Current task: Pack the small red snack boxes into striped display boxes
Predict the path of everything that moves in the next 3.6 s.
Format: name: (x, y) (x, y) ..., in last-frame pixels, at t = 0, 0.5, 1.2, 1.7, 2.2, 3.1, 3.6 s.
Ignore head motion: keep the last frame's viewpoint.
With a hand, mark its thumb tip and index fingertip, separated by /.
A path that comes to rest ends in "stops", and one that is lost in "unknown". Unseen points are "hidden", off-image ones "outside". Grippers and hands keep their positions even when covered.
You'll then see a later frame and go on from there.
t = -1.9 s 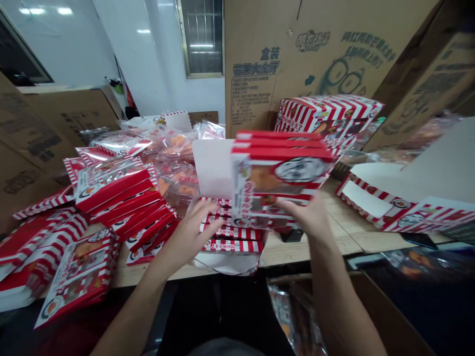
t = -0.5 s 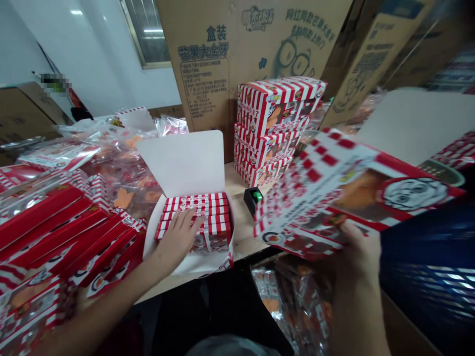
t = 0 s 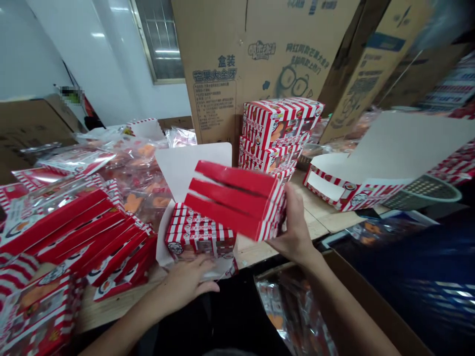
red-and-white striped display box: (199, 237) (194, 266) (194, 246) (187, 255) (187, 262) (188, 257) (185, 255)
bunch of red snack boxes: (237, 200) (205, 187) (228, 213) (229, 229) (232, 241) (225, 231) (218, 233)
row of red snack boxes: (199, 232) (192, 254) (179, 246) (174, 263) (178, 271) (176, 284) (166, 262)
left hand: (219, 290)/(219, 264) (166, 270)/(170, 279) (205, 228)/(192, 231) (193, 203)/(185, 215) (193, 201)/(201, 199) (234, 286)/(219, 266) (237, 295)/(233, 276)
right hand: (256, 222)/(294, 180) (213, 177)/(207, 175) (226, 198)/(224, 205) (233, 212)/(229, 216) (231, 229)/(229, 234) (213, 214)/(209, 210) (211, 208)/(207, 217)

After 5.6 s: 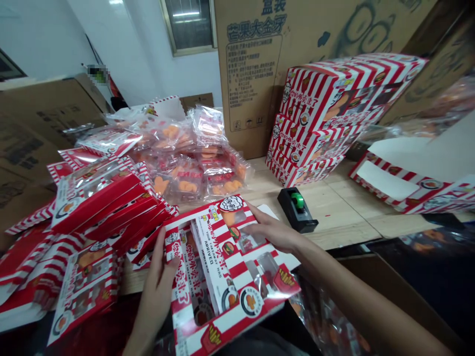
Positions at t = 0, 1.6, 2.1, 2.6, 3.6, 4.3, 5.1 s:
red-and-white striped display box: (226, 277) (222, 270) (260, 234) (260, 233) (256, 252) (256, 248) (252, 243)
bunch of red snack boxes: (234, 257) (219, 259) (257, 255) (257, 256) hidden hidden hidden
row of red snack boxes: (191, 277) hidden (259, 217) (261, 216) hidden hidden hidden
right hand: (243, 230)/(236, 199) (222, 282)/(215, 207) (244, 275)/(221, 251) (309, 228)/(313, 208) (285, 230)/(272, 211) (304, 276)/(293, 249) (309, 285)/(294, 275)

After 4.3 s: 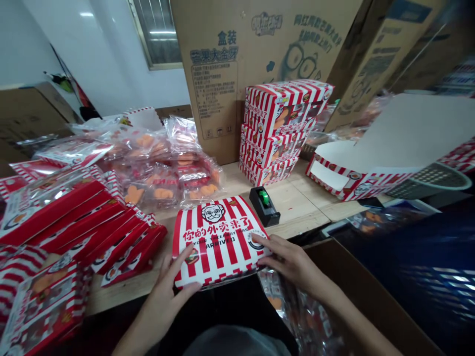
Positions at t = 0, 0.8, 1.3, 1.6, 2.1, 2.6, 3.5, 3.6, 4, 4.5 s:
red-and-white striped display box: (220, 240) (219, 238) (217, 233) (215, 232) (218, 228) (221, 227) (220, 227) (222, 228) (221, 228) (217, 228)
left hand: (194, 278)/(189, 248) (190, 274)/(191, 260) (183, 267)/(189, 262) (185, 269)/(189, 261) (187, 266)/(187, 254) (190, 262)/(174, 248) (185, 264)/(179, 252) (185, 264)/(179, 252) (186, 264)/(184, 251) (198, 260)/(199, 254)
right hand: (259, 257)/(250, 236) (265, 266)/(252, 259) (247, 266)/(243, 253) (237, 260)/(232, 259) (192, 263)/(184, 250) (189, 264)/(177, 258) (182, 263)/(184, 262) (180, 263)/(184, 262) (184, 267)/(181, 268) (235, 256)/(226, 248)

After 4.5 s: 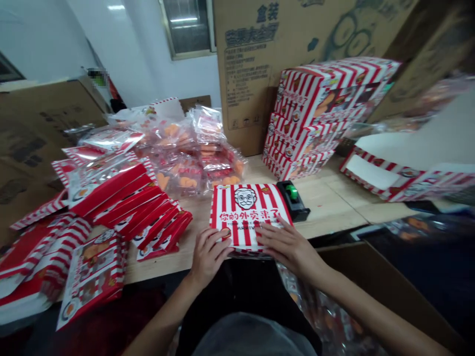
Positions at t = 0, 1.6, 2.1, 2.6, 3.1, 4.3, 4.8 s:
red-and-white striped display box: (249, 218) (253, 217) (259, 213) (257, 210) (254, 216) (362, 25) (357, 27)
red-and-white striped display box: (397, 168) (397, 168) (397, 168) (397, 168) (397, 168) (409, 163) (435, 184)
left hand: (229, 247)/(231, 241) (239, 246)/(245, 240) (251, 242)/(254, 238) (255, 241)/(267, 232) (236, 243)/(231, 231) (331, 59)/(312, 39) (187, 188)/(191, 165)
right hand: (268, 247)/(258, 238) (313, 207)/(310, 212) (320, 226)/(315, 229) (268, 233)/(268, 251) (293, 232)/(294, 223) (416, 167)/(412, 170) outside

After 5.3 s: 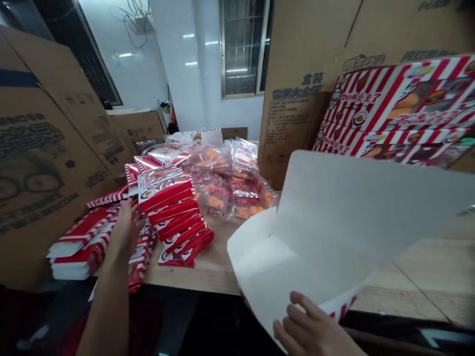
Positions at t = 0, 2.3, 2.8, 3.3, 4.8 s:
red-and-white striped display box: (297, 272) (275, 261) (263, 265) (268, 263) (271, 263)
bunch of red snack boxes: (165, 190) (277, 209) (266, 241) (262, 249) (270, 250)
bunch of red snack boxes: (178, 222) (178, 222) (178, 222) (178, 222) (173, 212)
left hand: (128, 201)/(135, 196) (247, 247)/(250, 229) (211, 237)/(218, 217) (216, 247)/(225, 228) (165, 211)/(173, 209)
right hand: (287, 321)/(274, 327) (289, 240)/(314, 181) (272, 262)/(264, 208) (260, 268)/(255, 227) (176, 205)/(183, 212)

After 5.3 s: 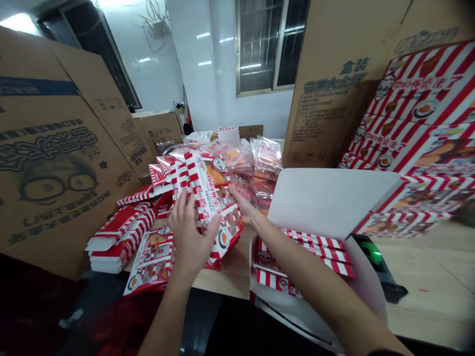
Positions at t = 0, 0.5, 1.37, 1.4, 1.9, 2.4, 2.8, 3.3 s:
red-and-white striped display box: (315, 272) (315, 272) (312, 294) (309, 296) (292, 296) (277, 287) (285, 280) (273, 265)
bunch of red snack boxes: (304, 259) (304, 259) (285, 255) (282, 256) (273, 279) (260, 272) (267, 253) (264, 258)
bunch of red snack boxes: (208, 203) (261, 184) outside outside (352, 302) (328, 283) (313, 271) hidden
right hand: (224, 186)/(209, 202) (297, 183)/(270, 186) outside outside (368, 278)/(357, 280) unknown

